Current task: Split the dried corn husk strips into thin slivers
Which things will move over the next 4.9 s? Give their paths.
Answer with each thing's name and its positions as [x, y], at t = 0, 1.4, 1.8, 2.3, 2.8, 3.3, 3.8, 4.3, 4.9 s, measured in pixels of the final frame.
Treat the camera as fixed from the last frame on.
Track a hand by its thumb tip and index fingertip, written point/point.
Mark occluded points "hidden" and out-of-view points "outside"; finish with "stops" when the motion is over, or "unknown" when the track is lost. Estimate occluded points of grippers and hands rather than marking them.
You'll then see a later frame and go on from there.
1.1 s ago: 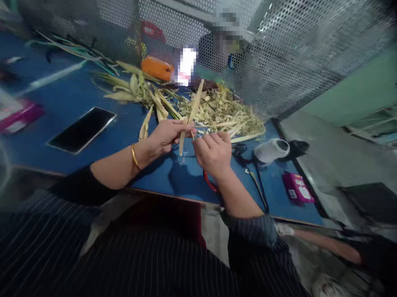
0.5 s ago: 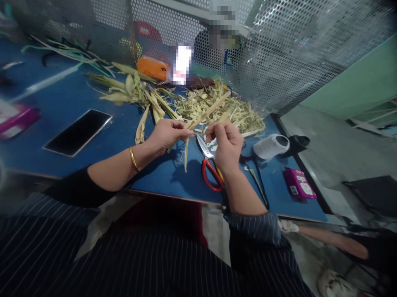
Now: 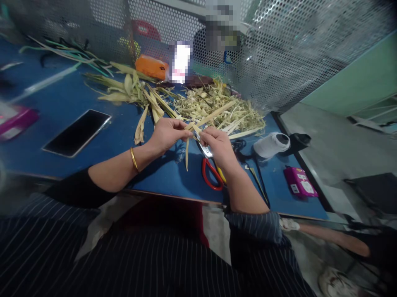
dried corn husk strips: [194, 128] [200, 152] [200, 150] [201, 156] [193, 134] [192, 128] [188, 128] [186, 125] [183, 124]
left hand: [195, 135]/[189, 134] [196, 156]/[198, 159] [201, 159]/[199, 161] [204, 162]/[199, 166] [198, 139]/[192, 144] [193, 133]/[189, 138] [194, 133]/[193, 136] [191, 126]/[191, 131] [191, 121]/[189, 128]
right hand: [201, 134]/[204, 146] [203, 126]/[205, 134] [219, 113]/[219, 125] [224, 113]/[222, 126] [203, 126]/[202, 132] [201, 131]/[197, 128] [183, 144]/[182, 142] [185, 152]/[179, 152] [192, 137]/[193, 127]

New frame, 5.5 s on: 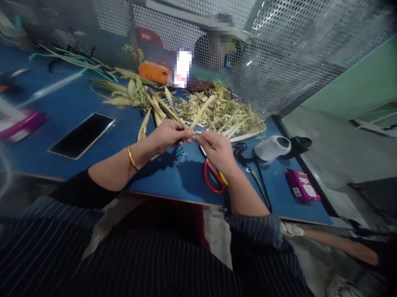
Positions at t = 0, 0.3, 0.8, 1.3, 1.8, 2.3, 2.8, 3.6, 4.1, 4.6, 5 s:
dried corn husk strips: [192, 130] [193, 130] [200, 137] [202, 140] [200, 143] [202, 145] [193, 126] [190, 127] [193, 125] [195, 129] [195, 140]
left hand: [198, 133]/[191, 139] [196, 128]/[192, 136] [202, 141]/[200, 151] [203, 141]/[199, 152] [201, 149]/[195, 159] [204, 144]/[199, 154] [199, 131]/[201, 132] [196, 133]/[194, 128] [193, 133]/[195, 127] [197, 131]/[194, 131] [195, 150]/[196, 153]
right hand: [198, 138]/[200, 147] [203, 136]/[204, 146] [201, 131]/[204, 139] [207, 126]/[211, 139] [200, 133]/[200, 136] [211, 128]/[209, 134] [186, 139]/[187, 148] [185, 145]/[195, 155] [201, 135]/[202, 133] [194, 139]/[195, 147] [195, 137]/[194, 135]

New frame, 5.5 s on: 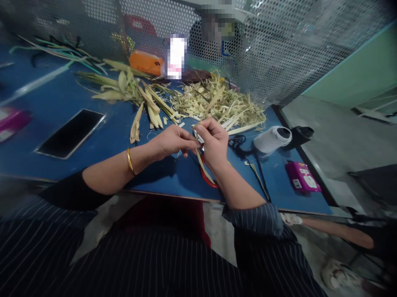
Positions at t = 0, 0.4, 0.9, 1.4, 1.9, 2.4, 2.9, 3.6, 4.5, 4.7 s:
dried corn husk strips: [197, 142] [187, 124] [189, 125] [194, 139] [191, 138] [193, 135] [191, 130] stops
left hand: [200, 147]/[198, 151] [189, 120]/[189, 126] [190, 124]/[189, 124] [196, 144]/[192, 148] [191, 148]/[191, 152] [195, 132]/[195, 141] [193, 134]/[188, 141] [189, 134]/[187, 140] [189, 132]/[189, 137] [190, 132]/[190, 137]
right hand: [197, 125]/[198, 132] [197, 127]/[199, 133] [196, 124]/[196, 134] [199, 125]/[201, 137] [186, 136]/[190, 138] [198, 123]/[198, 126] [209, 117]/[203, 119] [196, 131]/[198, 114] [207, 126]/[203, 126] [216, 122]/[210, 118]

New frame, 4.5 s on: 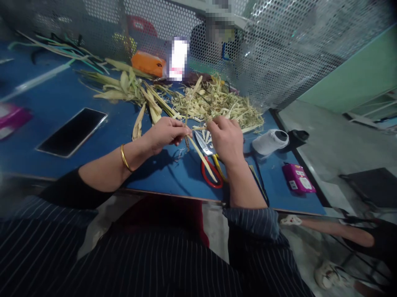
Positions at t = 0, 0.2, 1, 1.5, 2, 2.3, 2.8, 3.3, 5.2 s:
dried corn husk strips: [189, 132] [190, 131] [188, 119] [185, 119] [183, 120] [195, 127] [200, 133] [187, 124] [186, 131]
left hand: [191, 133]/[192, 138] [193, 132]/[193, 137] [194, 123]/[189, 119] [190, 120]/[186, 117] [189, 117]/[187, 118] [200, 133]/[201, 132] [199, 134]/[199, 130] [193, 127]/[195, 122] [191, 128]/[193, 128]
right hand: [208, 127]/[205, 127] [218, 123]/[211, 119] [180, 138]/[182, 147] [183, 137]/[184, 147] [184, 135]/[183, 142] [205, 123]/[205, 128] [208, 121]/[209, 131] [192, 134]/[193, 143] [192, 144]/[185, 139]

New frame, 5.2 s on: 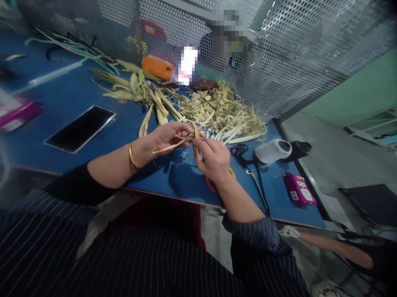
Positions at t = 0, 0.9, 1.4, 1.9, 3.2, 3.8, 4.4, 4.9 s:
left hand: [198, 133]/[200, 134] [201, 137]/[204, 134] [198, 131]/[196, 127] [202, 141]/[200, 145] [196, 125]/[195, 131] [201, 134]/[197, 138] stops
right hand: [198, 149]/[191, 143] [211, 135]/[210, 136] [199, 142]/[194, 137] [209, 135]/[205, 137] [188, 148]/[190, 155] [224, 129]/[213, 141] [205, 141]/[206, 153] [205, 142]/[210, 153]

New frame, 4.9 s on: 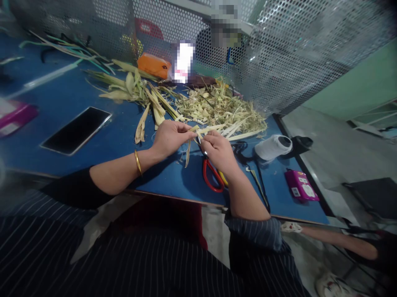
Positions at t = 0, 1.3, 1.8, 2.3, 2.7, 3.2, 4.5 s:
dried corn husk strips: [195, 132] [200, 146] [200, 142] [201, 148] [205, 160] [204, 164] [194, 138]
left hand: [196, 134]/[194, 137] [198, 146]/[198, 149] [199, 144]/[197, 147] [198, 151]/[195, 156] [204, 161]/[200, 165] [206, 170]/[198, 173] [197, 135]/[193, 139]
right hand: [202, 140]/[207, 151] [209, 132]/[212, 138] [202, 142]/[204, 142] [200, 143]/[202, 145] [205, 133]/[210, 140] [212, 124]/[213, 133] [198, 143]/[192, 138]

